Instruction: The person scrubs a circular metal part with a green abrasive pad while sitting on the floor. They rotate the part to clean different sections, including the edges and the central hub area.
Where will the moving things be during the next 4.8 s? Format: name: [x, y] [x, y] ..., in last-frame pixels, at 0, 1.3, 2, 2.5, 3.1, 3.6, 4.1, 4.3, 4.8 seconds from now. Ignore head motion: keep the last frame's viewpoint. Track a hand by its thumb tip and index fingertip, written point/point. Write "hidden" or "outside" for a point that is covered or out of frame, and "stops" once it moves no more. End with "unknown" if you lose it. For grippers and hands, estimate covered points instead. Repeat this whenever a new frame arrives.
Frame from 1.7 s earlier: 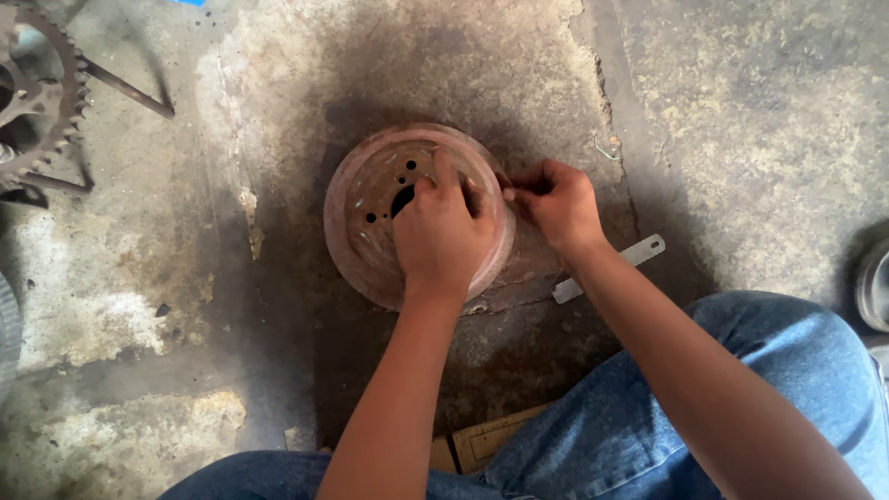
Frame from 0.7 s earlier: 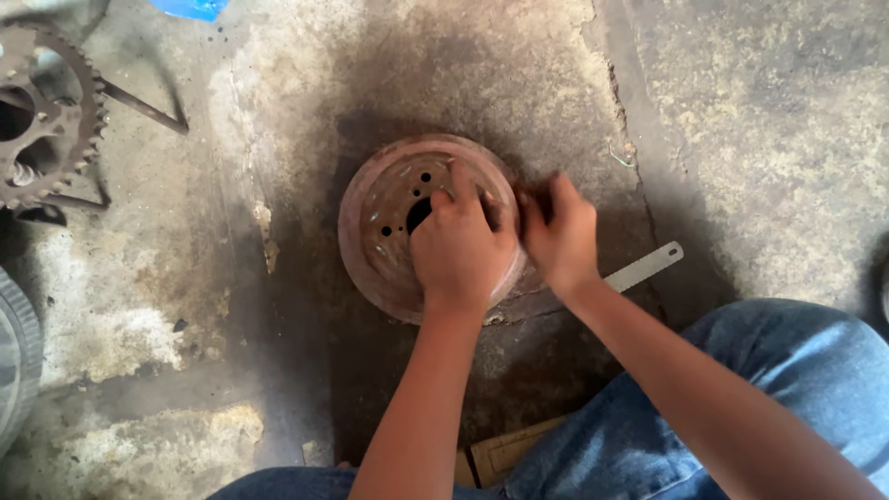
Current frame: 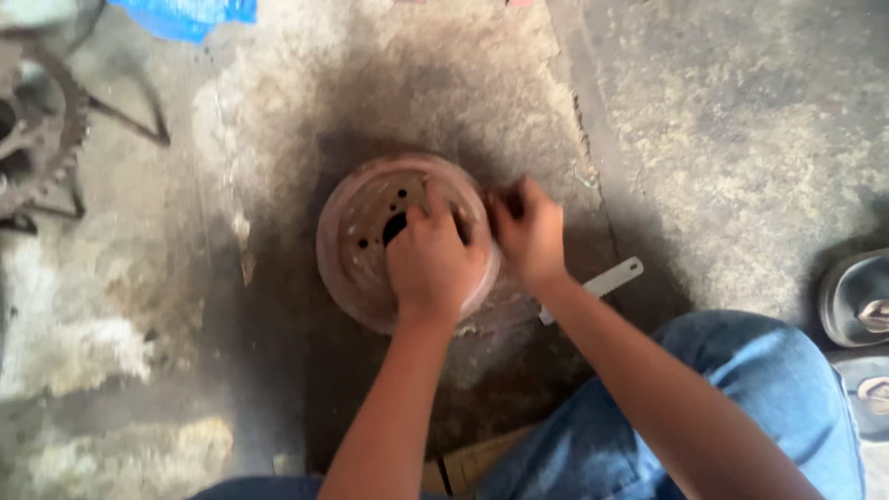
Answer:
small worn abrasive pad: [504, 203] [510, 220] [513, 238] [508, 211] [508, 223] [513, 258] [505, 208] [511, 246] [509, 244]
left hand: [475, 216]/[427, 181] [477, 213]/[434, 186] [481, 210]/[429, 171] [482, 225]/[431, 189] [476, 235]/[432, 199] [482, 227]/[432, 193] [478, 226]/[435, 193] [481, 221]/[434, 181] [482, 212]/[436, 176]
right hand: [498, 203]/[513, 207] [499, 220]/[509, 224] [502, 222]/[514, 227] [499, 209]/[514, 215] [500, 220]/[512, 222] [505, 235]/[509, 231] [498, 213]/[505, 212] [501, 231]/[506, 230] [505, 234]/[513, 243]

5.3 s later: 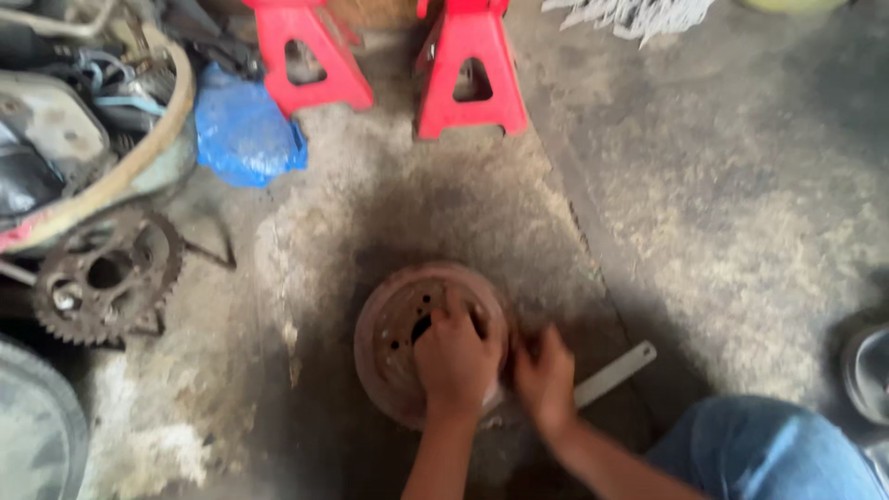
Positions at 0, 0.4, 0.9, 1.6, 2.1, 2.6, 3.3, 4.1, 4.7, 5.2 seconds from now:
rusty round metal brake drum: [435, 346] [435, 335] [436, 325] [429, 388] [436, 361] [440, 356] [454, 359] [456, 352] [444, 350] [448, 347]
small worn abrasive pad: [522, 344] [526, 351] [514, 360] [503, 335] [513, 318] [517, 318] [456, 255] [438, 250] [526, 315] [421, 250]
left hand: [490, 312]/[447, 286] [483, 304]/[450, 279] [479, 291]/[446, 267] [492, 357]/[449, 316] [488, 307]/[420, 288] [500, 332]/[452, 289] [517, 331]/[469, 282] [520, 330]/[472, 285] [501, 320]/[453, 280] [502, 322]/[458, 279]
right hand: [516, 347]/[525, 347] [517, 347]/[524, 346] [503, 352]/[510, 350] [497, 339]/[504, 329] [504, 315]/[511, 305] [512, 322]/[517, 314] [448, 267]/[450, 258] [437, 261]/[437, 256] [523, 324]/[527, 311] [417, 263]/[414, 259]

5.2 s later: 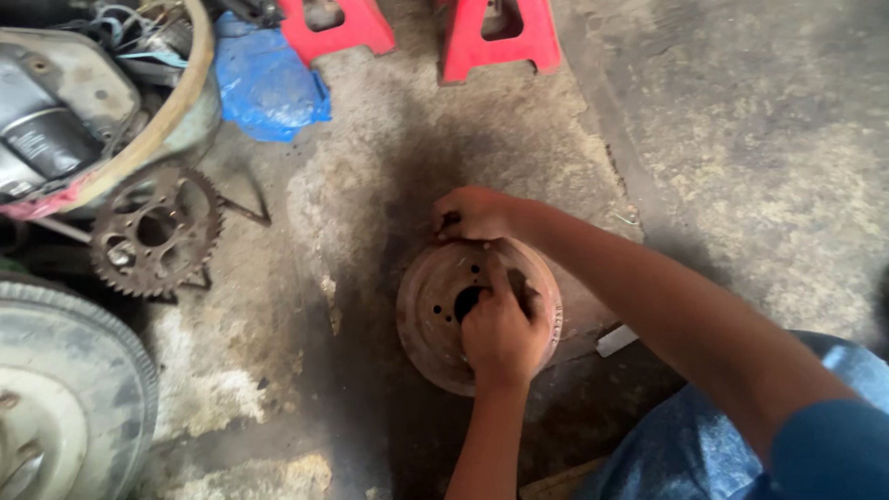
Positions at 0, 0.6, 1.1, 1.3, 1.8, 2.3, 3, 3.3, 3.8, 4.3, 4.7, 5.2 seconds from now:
rusty round metal brake drum: [478, 315] [468, 315] [473, 317] [470, 318] [467, 310] [472, 311] [496, 336] [488, 350] [488, 316] [479, 313] stops
small worn abrasive pad: [449, 222] [551, 268] [446, 229] [516, 233] [545, 257] [466, 227] [594, 306] [662, 302] [581, 293] [561, 274] [570, 280] [568, 339]
left hand: [531, 290]/[487, 249] [519, 286]/[475, 248] [530, 290]/[482, 250] [527, 293]/[482, 249] [519, 288]/[482, 242] [519, 295]/[482, 244] [542, 377]/[546, 313] [556, 377]/[547, 309] [544, 287]/[521, 250] [535, 282]/[513, 251] [538, 282]/[514, 248] [531, 286]/[514, 250]
right hand: [445, 235]/[442, 231] [542, 280]/[544, 269] [445, 242]/[438, 239] [512, 247]/[508, 240] [537, 261]/[537, 252] [475, 239]/[459, 228] [606, 310]/[597, 306] [682, 286]/[657, 282] [574, 292]/[579, 287] [553, 266]/[564, 269] [560, 269]/[567, 272] [566, 313]/[575, 319]

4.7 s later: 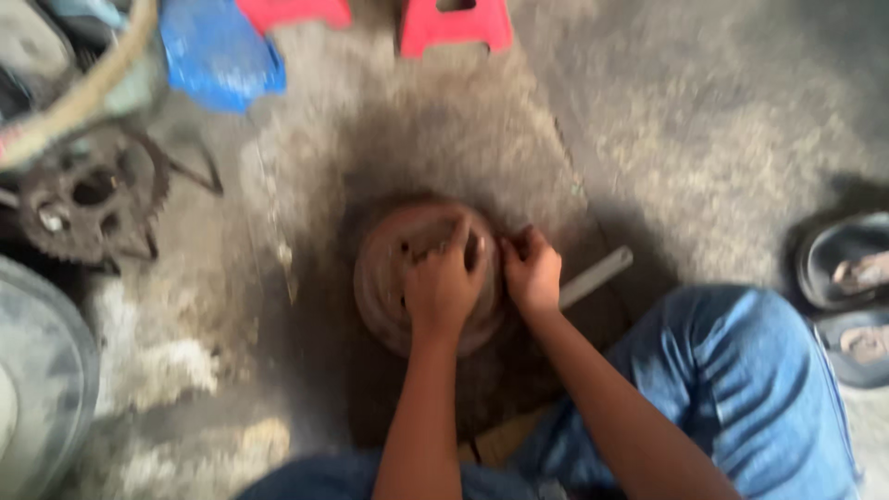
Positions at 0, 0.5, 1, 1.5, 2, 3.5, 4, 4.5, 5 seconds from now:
rusty round metal brake drum: [431, 279] [430, 283] [429, 280] [430, 284] [429, 273] [414, 264] [418, 262] [411, 252] [415, 270]
small worn abrasive pad: [514, 246] [513, 301] [512, 269] [515, 282] [501, 249] [492, 231] [477, 206] [489, 229] [494, 292]
left hand: [484, 247]/[462, 216] [477, 250]/[461, 218] [471, 255]/[458, 228] [479, 247]/[466, 213] [496, 286]/[475, 231] [465, 240]/[441, 203] [463, 241]/[440, 201] [458, 229]/[437, 190] [463, 239]/[443, 199]
right hand: [504, 236]/[512, 239] [510, 276]/[519, 282] [507, 274]/[519, 281] [512, 267]/[518, 275] [496, 250]/[505, 249] [487, 230]/[495, 233] [472, 206]/[482, 207] [483, 225]/[493, 228] [489, 280]/[496, 271]

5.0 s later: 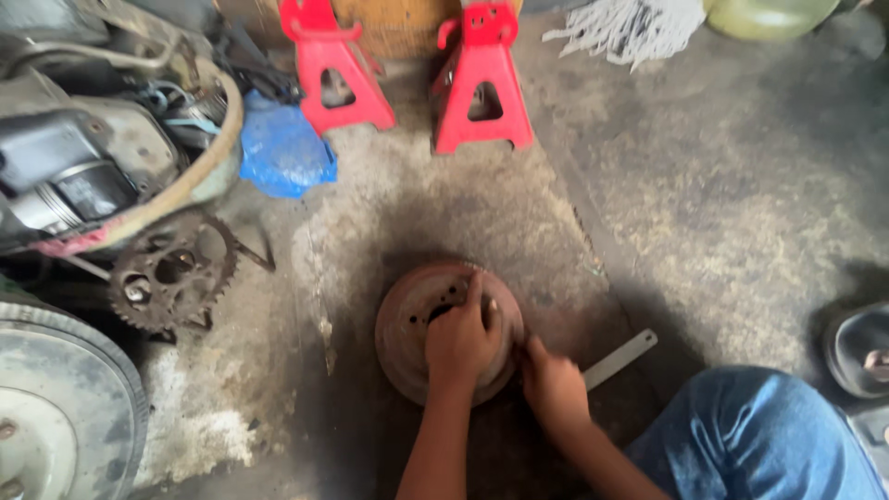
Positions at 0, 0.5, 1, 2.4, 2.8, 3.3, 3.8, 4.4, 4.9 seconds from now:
rusty round metal brake drum: [449, 333] [451, 323] [466, 328] [462, 321] [468, 332] [463, 314] [467, 324] [464, 319] [463, 313]
small worn abrasive pad: [524, 357] [617, 312] [595, 309] [593, 314] [544, 313] [537, 305] [536, 348] [543, 326] [540, 347]
left hand: [494, 305]/[476, 268] [508, 355]/[492, 295] [525, 286]/[456, 262] [519, 335]/[498, 277] [530, 302]/[486, 265] [525, 289]/[486, 255] [527, 295]/[488, 260] [525, 290]/[488, 258] [524, 284]/[491, 252]
right hand: [519, 345]/[525, 337] [623, 300]/[615, 302] [599, 308]/[595, 283] [588, 312]/[590, 308] [536, 309]/[539, 299] [534, 311]/[537, 310] [537, 339]/[539, 333] [538, 329]/[541, 322] [542, 347]/[544, 340]

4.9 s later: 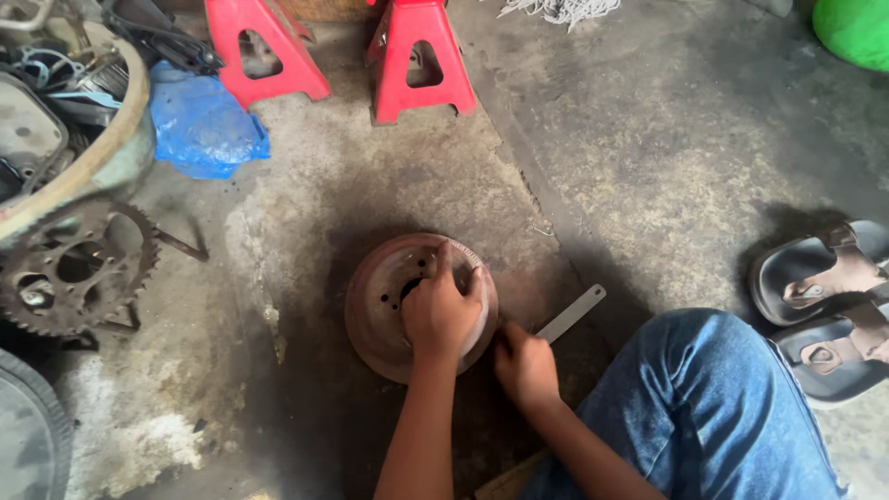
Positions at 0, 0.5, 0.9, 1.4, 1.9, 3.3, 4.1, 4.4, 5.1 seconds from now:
rusty round metal brake drum: [421, 308] [426, 306] [424, 324] [440, 364] [442, 333] [432, 331] stops
small worn abrasive pad: [503, 335] [485, 341] [514, 367] [553, 261] [515, 260] [482, 277] [485, 282] [461, 266] [470, 266]
left hand: [480, 273]/[445, 243] [479, 271]/[444, 242] [463, 298]/[454, 271] [460, 378]/[446, 344] [451, 294]/[440, 311] [454, 308]/[442, 331] [450, 308]/[441, 333] [454, 312]/[445, 336] [453, 302]/[444, 333]
right hand: [504, 334]/[506, 327] [477, 357]/[484, 349] [527, 373]/[522, 357] [550, 279]/[548, 250] [505, 264]/[506, 256] [476, 284]/[473, 271] [480, 290]/[476, 286] [457, 270]/[454, 265] [465, 271]/[463, 265]

